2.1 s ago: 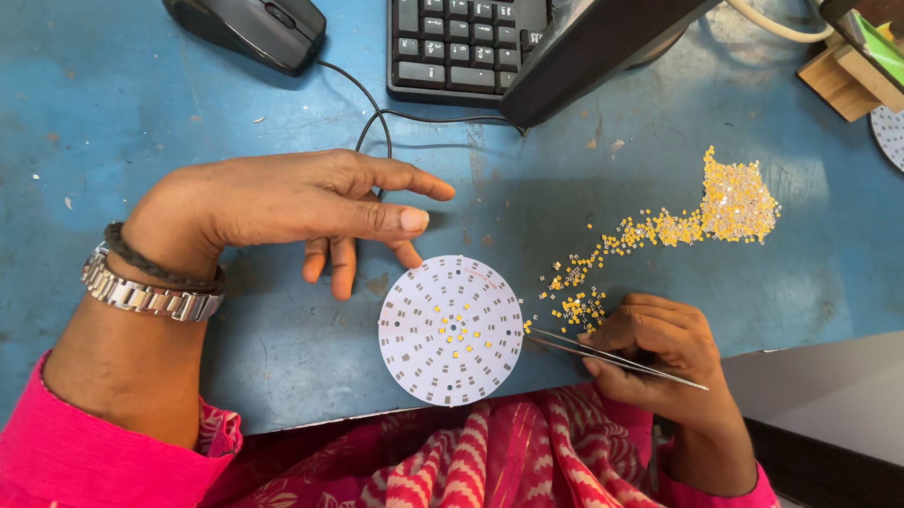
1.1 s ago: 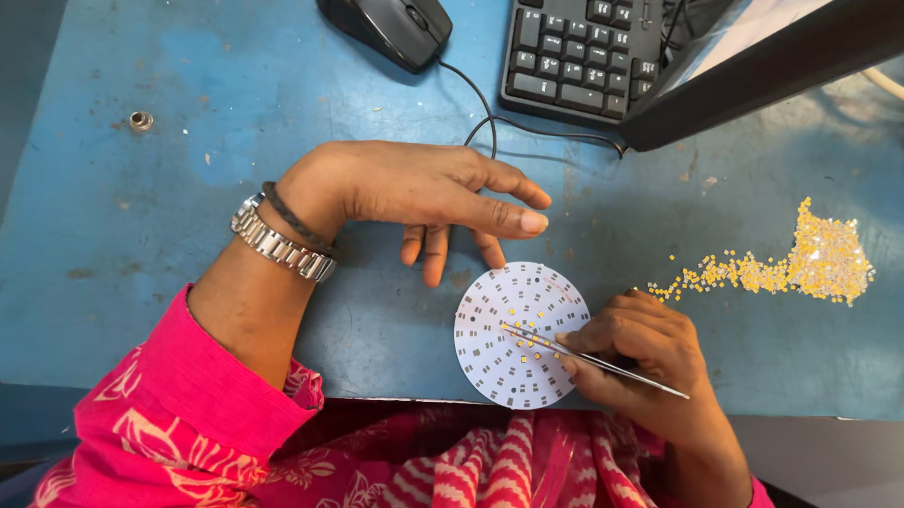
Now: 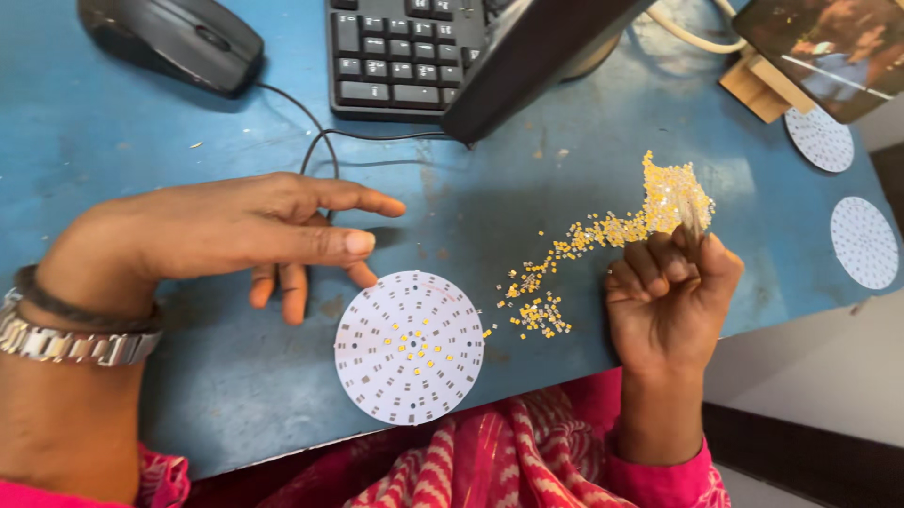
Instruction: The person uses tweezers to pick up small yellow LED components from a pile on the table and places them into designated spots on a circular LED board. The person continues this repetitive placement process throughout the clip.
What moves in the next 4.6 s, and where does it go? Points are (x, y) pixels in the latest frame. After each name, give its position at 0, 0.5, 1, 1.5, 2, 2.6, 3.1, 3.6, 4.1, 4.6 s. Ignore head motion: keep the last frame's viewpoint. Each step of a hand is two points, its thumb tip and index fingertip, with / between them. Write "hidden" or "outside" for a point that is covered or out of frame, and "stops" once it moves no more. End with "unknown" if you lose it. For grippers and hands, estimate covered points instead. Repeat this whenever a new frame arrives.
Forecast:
metal tweezers: (689, 233) (600, 362) (589, 376) (566, 372) (593, 358) (587, 355) (591, 351) (592, 350) (583, 373) (597, 356)
right hand: (720, 240)/(690, 260) (569, 352)/(590, 344) (555, 371)/(581, 369) (536, 378)/(555, 362) (567, 357)/(583, 346) (563, 357)/(575, 340) (562, 348)/(575, 338) (562, 346)/(575, 338) (550, 376)/(565, 363) (566, 358)/(581, 352)

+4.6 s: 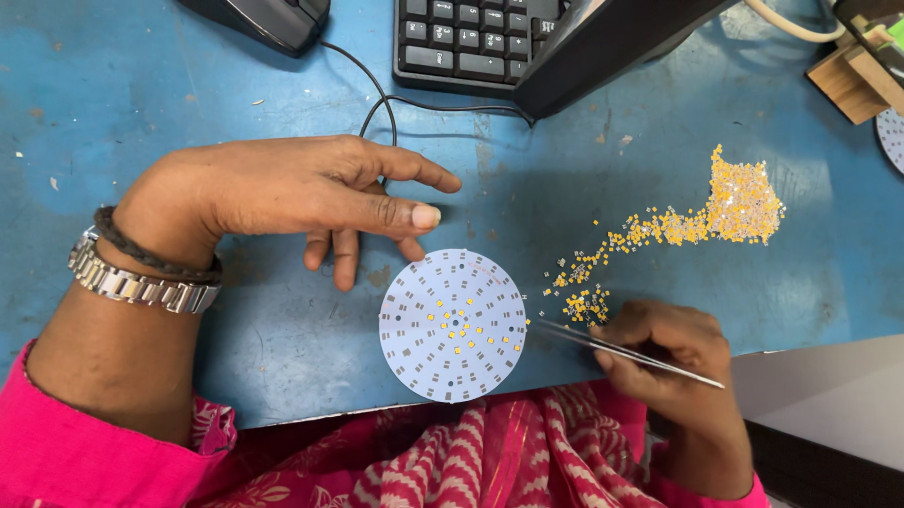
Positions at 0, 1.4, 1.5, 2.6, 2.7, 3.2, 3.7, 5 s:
metal tweezers: (631, 356) (617, 349) (621, 349) (682, 322) (656, 325) (539, 340) (542, 334) (685, 359)
left hand: (439, 228)/(454, 186) (435, 226)/(455, 184) (434, 226)/(454, 183) (453, 223)/(470, 181) (458, 217)/(479, 176) (469, 217)/(479, 176) (465, 215)/(480, 174) (423, 225)/(439, 187)
right hand: (597, 354)/(615, 349) (592, 349)/(604, 335) (597, 347)/(608, 336) (664, 312)/(663, 316) (627, 309)/(638, 308) (508, 337)/(518, 323) (519, 330)/(526, 315) (663, 346)/(670, 341)

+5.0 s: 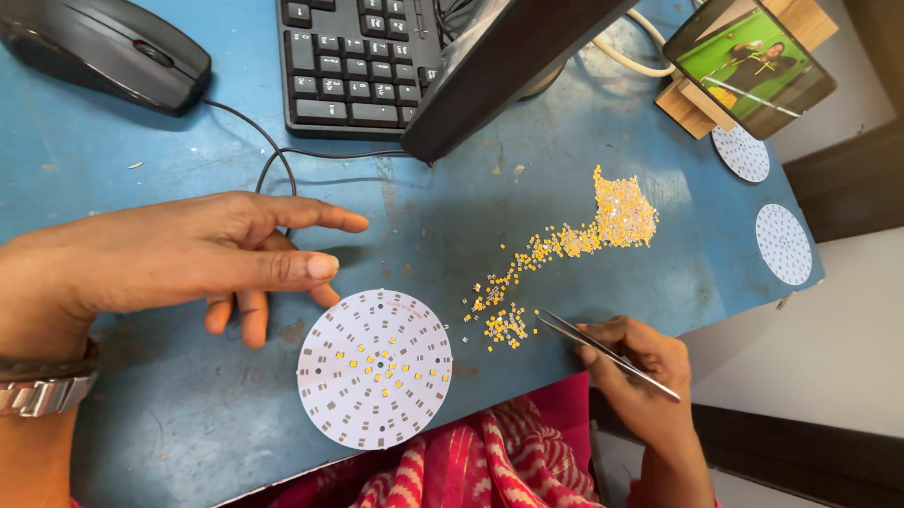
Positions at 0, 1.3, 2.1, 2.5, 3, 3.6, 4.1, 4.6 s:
metal tweezers: (609, 356) (591, 377) (578, 389) (569, 400) (576, 397) (546, 431) (540, 443) (533, 443)
left hand: (341, 268)/(357, 227) (345, 274)/(376, 226) stops
right hand: (589, 347)/(593, 341) (558, 366)/(577, 367) (543, 375)/(557, 372) (541, 390)/(558, 384) (544, 394)/(562, 386) (512, 425)/(536, 421) (504, 432)/(527, 429) (501, 435)/(520, 428)

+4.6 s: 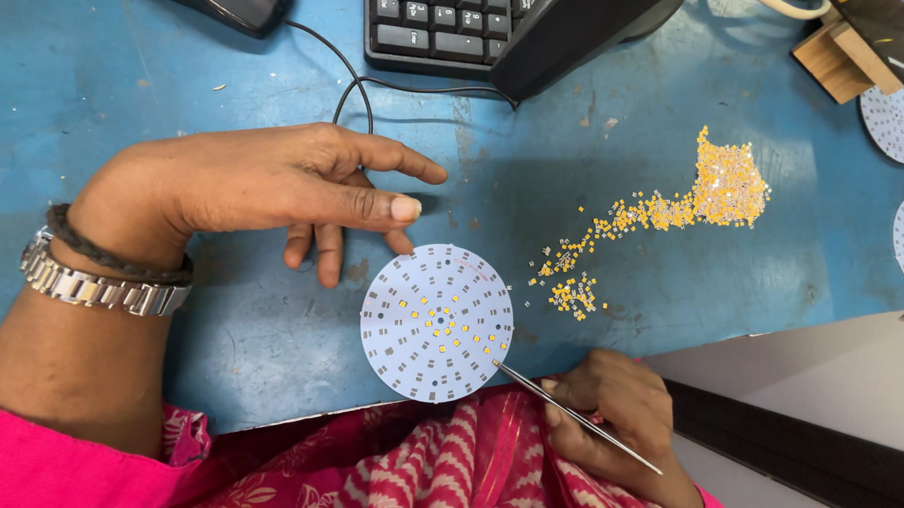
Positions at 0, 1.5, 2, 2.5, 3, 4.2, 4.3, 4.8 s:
metal tweezers: (579, 418) (669, 347) (604, 347) (612, 358) (579, 376) (611, 346) (612, 345) (589, 360)
white circular LED board: (436, 323) (425, 273) (444, 308) stops
left hand: (409, 218)/(440, 177) (370, 140)/(404, 128) (366, 163)/(416, 151) (377, 180)/(426, 162) (397, 190)/(448, 165) (337, 162)/(370, 140) (342, 170)/(374, 144) (385, 194)/(438, 169)
right hand: (546, 404)/(566, 401) (661, 338)/(650, 339) (580, 328)/(592, 329) (575, 342)/(595, 338) (545, 363)/(570, 361) (578, 330)/(600, 325) (578, 329)/(601, 325) (559, 357)/(575, 345)

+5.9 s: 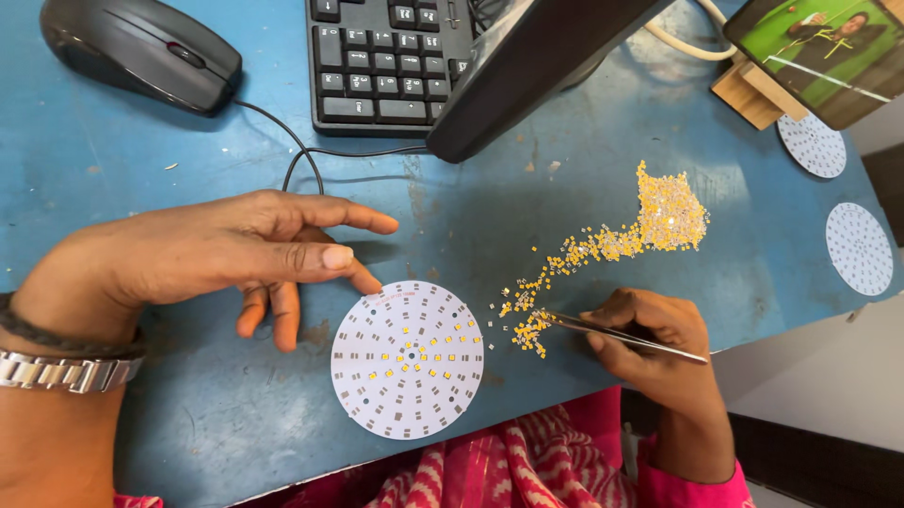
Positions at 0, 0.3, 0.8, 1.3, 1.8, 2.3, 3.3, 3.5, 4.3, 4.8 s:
metal tweezers: (629, 339) (621, 340) (623, 332) (630, 333) (631, 333) (630, 333) (623, 337) (622, 337) (623, 341) (585, 363)
left hand: (351, 260)/(396, 228) (355, 258)/(398, 224) (364, 257)/(405, 219) stops
right hand: (591, 333)/(603, 328) (582, 337)/(595, 327) (585, 329)/(598, 321) (591, 328)/(603, 323) (593, 324)/(605, 322) (593, 327)/(608, 325) (578, 339)/(588, 331) (589, 334)/(598, 328) (582, 342)/(597, 335) (551, 370)/(567, 358)

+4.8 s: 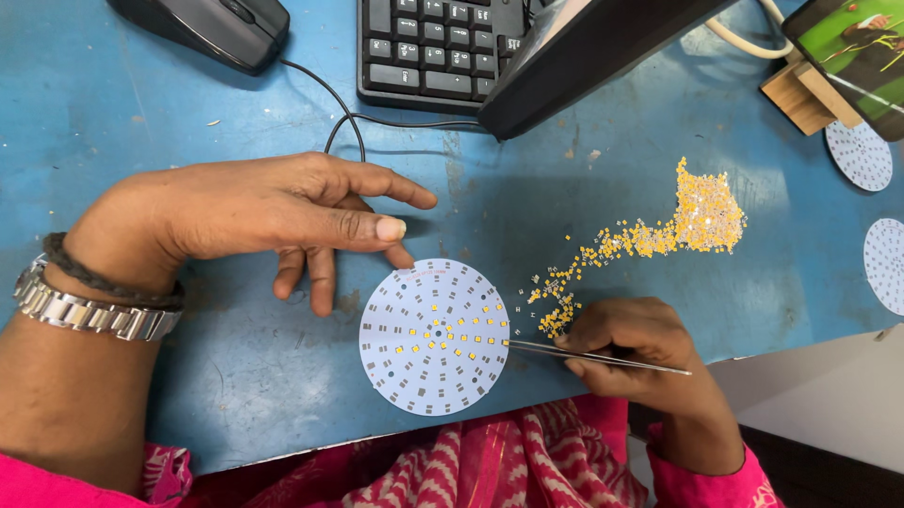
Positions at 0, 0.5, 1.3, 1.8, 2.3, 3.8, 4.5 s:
metal tweezers: (600, 358) (630, 361) (627, 369) (635, 372) (595, 403) (594, 395) (625, 393)
right hand: (566, 363)/(583, 352) (598, 353)/(614, 349) (598, 362)/(617, 359) (595, 366)/(623, 366) (555, 395)/(583, 386) (563, 394)/(580, 379) (589, 372)/(609, 367)

